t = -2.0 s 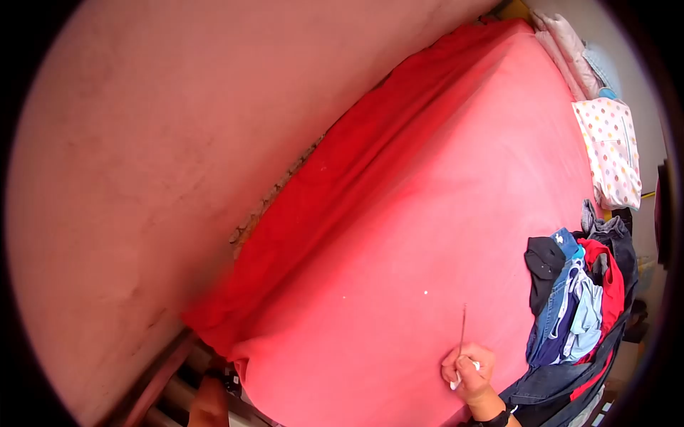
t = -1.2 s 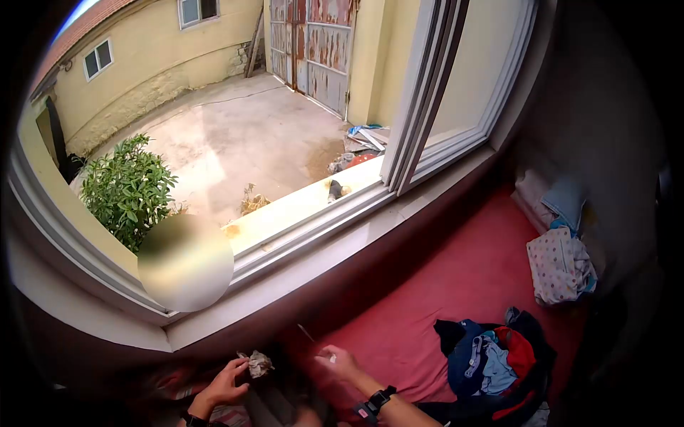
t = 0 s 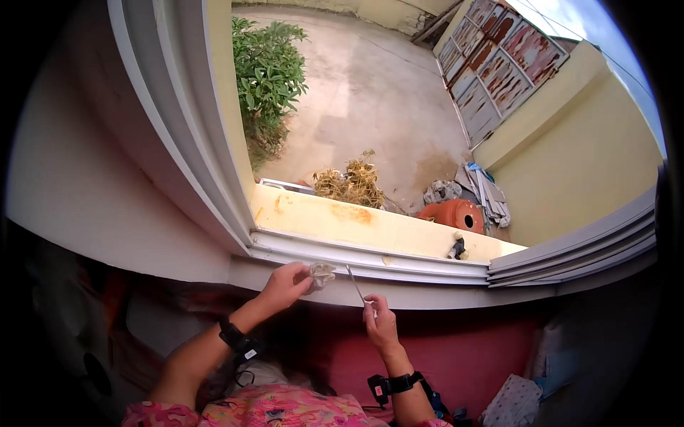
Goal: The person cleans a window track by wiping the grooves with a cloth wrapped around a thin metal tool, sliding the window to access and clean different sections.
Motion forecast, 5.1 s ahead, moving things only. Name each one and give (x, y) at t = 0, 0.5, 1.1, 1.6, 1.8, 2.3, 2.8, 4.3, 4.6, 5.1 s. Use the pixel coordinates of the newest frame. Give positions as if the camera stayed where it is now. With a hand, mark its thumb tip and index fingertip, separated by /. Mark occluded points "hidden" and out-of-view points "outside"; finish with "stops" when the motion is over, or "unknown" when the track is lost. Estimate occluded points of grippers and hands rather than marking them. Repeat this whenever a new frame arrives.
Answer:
thin metal tool: (357, 288) (366, 281) (275, 258) (352, 267) (360, 271) (281, 255) (272, 253) (274, 256) (334, 263) (288, 254)
dirty crumpled cloth: (320, 275) (346, 269) (262, 255) (324, 265) (332, 267) (262, 255) (261, 254) (266, 254) (319, 260) (275, 253)
left hand: (310, 279)/(310, 277) (331, 274)/(336, 266) (221, 318)/(225, 308) (204, 323)/(207, 315) (192, 329)/(193, 322) (188, 327)/(190, 318) (180, 333)/(182, 324) (173, 333)/(174, 325) stops
right hand: (364, 306)/(366, 299) (383, 289)/(384, 289) (296, 264)/(294, 262) (368, 273)/(370, 272) (370, 275)/(371, 274) (303, 261)/(306, 262) (288, 256)/(291, 258) (281, 257)/(286, 258) (341, 267)/(343, 266) (295, 259)/(298, 259)

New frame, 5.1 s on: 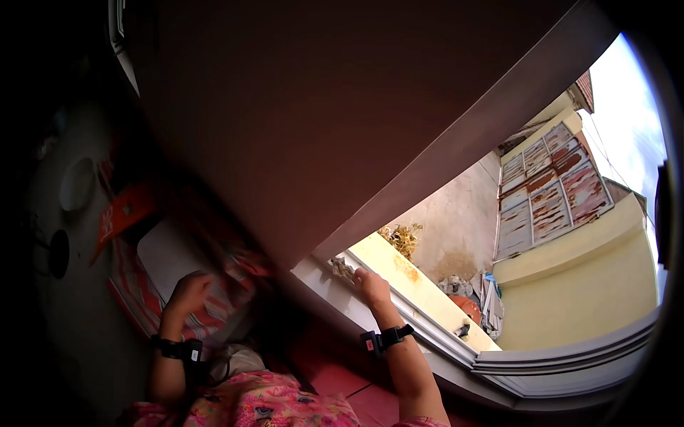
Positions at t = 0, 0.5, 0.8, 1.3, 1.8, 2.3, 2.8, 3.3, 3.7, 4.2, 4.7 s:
thin metal tool: (352, 273) (397, 314) (349, 272) (410, 325) (344, 273) (389, 307) (349, 272) (370, 291) (347, 270) (415, 327) (354, 280)
dirty crumpled cloth: (341, 268) (387, 306) (338, 267) (399, 317) (336, 267) (379, 300) (338, 267) (352, 279) (336, 266) (400, 318) (341, 269)
right hand: (356, 280)/(357, 281) (399, 316)/(399, 316) (354, 279)/(355, 279) (410, 326)/(411, 326) (351, 279)/(352, 279) (390, 311)/(391, 309) (355, 280)/(355, 280) (377, 298)/(379, 299) (351, 277)/(351, 277) (418, 335)/(420, 334) (363, 290)/(362, 290)

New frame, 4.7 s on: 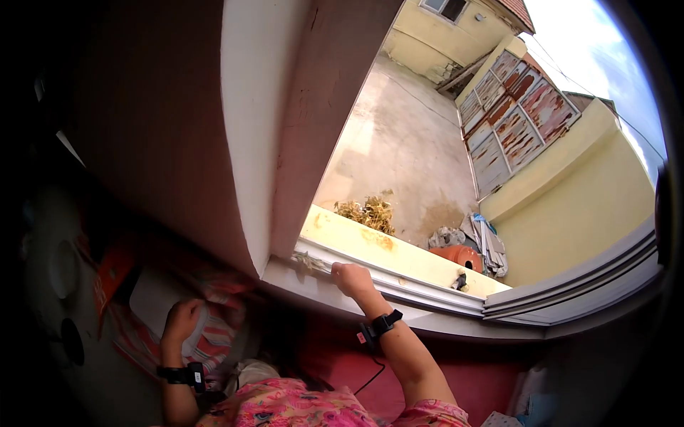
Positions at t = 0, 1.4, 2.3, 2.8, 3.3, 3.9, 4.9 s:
thin metal tool: (325, 268) (461, 309) (408, 303) (409, 305) (414, 296) (409, 289) (386, 279)
dirty crumpled cloth: (309, 262) (459, 308) (397, 288) (397, 290) (404, 283) (397, 280) (371, 269)
left hand: (198, 308)/(200, 303) (231, 303)/(236, 298) (224, 304)/(228, 300) (225, 307)/(229, 301) (226, 307)/(229, 302) (217, 308)/(220, 302) (205, 310)/(208, 305)
right hand: (337, 275)/(337, 275) (466, 313)/(464, 316) (411, 311)/(410, 311) (415, 311)/(416, 311) (419, 302)/(421, 305) (411, 296)/(414, 296) (389, 283)/(391, 284)

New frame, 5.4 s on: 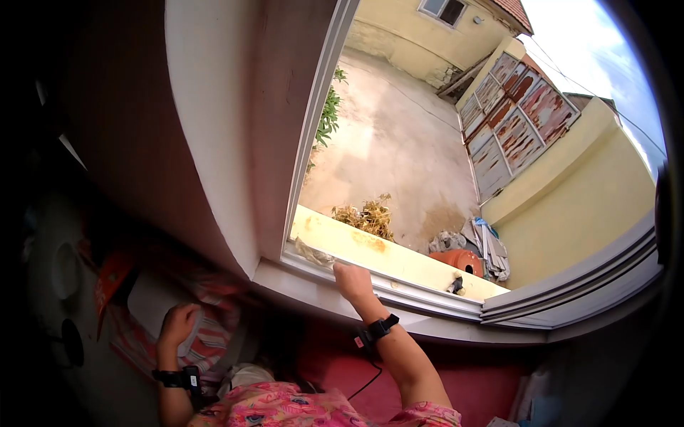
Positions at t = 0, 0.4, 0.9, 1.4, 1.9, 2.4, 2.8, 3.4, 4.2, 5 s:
thin metal tool: (330, 267) (302, 250) (306, 250) (308, 249) (323, 255) (302, 249) (380, 277) (355, 271) (306, 248) (338, 245)
dirty crumpled cloth: (313, 254) (295, 246) (297, 246) (295, 239) (297, 244) (294, 242) (356, 269) (333, 261) (297, 245) (328, 260)
left hand: (193, 314)/(197, 308) (183, 319)/(186, 316) (183, 319)/(186, 314) (185, 316)/(187, 311) (182, 315)/(185, 310) (184, 314)/(185, 311) (189, 309)/(191, 305) (194, 310)/(196, 306) (181, 317)/(183, 312) (183, 315)/(185, 310)
right hand: (341, 273)/(340, 272) (308, 258)/(309, 258) (313, 258)/(315, 260) (316, 258)/(319, 259) (337, 260)/(340, 261) (309, 259)/(311, 261) (392, 287)/(394, 286) (363, 279)/(364, 277) (310, 255)/(314, 255) (338, 258)/(350, 259)

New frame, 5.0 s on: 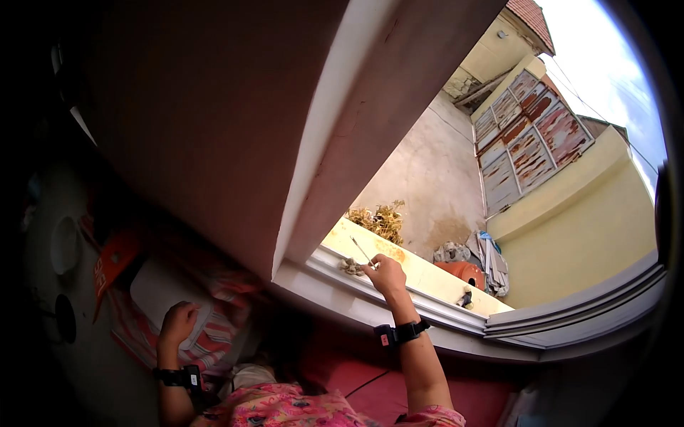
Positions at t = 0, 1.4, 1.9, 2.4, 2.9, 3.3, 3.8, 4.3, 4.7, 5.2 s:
thin metal tool: (363, 253) (329, 282) (346, 266) (483, 362) (493, 350) (486, 345) (470, 339) (454, 330) (479, 341) (478, 334)
dirty crumpled cloth: (353, 267) (318, 280) (340, 280) (473, 359) (489, 349) (480, 348) (465, 340) (446, 334) (470, 342) (475, 340)
left hand: (195, 314)/(197, 308) (211, 308)/(213, 303) (241, 308)/(246, 304) (381, 325)/(392, 322) (385, 332)/(401, 321) stops
right hand: (363, 267)/(373, 268) (322, 287)/(323, 282) (346, 290)/(351, 282) (472, 362)/(475, 361) (487, 354)/(491, 351) (479, 349)/(480, 345) (463, 346)/(466, 340) (450, 342)/(455, 333) (471, 346)/(478, 345) (474, 346)/(476, 344)

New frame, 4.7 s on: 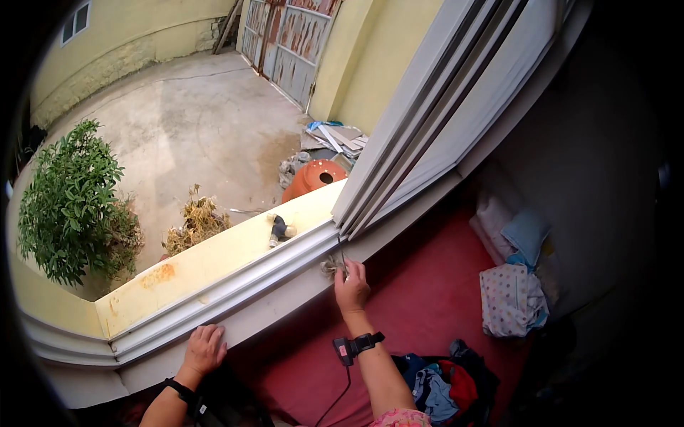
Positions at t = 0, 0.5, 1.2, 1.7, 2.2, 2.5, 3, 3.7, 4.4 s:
thin metal tool: (342, 254) (342, 241) (248, 290) (408, 232) (361, 251) (299, 279) (334, 257) (314, 277) (339, 242)
dirty crumpled cloth: (331, 266) (346, 250) (258, 297) (397, 241) (354, 260) (300, 288) (313, 282) (312, 269) (342, 240)
right hand: (338, 269)/(345, 260) (352, 255)/(351, 252) (274, 297)/(274, 295) (398, 239)/(401, 236) (353, 262)/(357, 261) (303, 293)/(306, 288) (327, 271)/(331, 263) (314, 290)/(309, 296) (337, 248)/(328, 249)

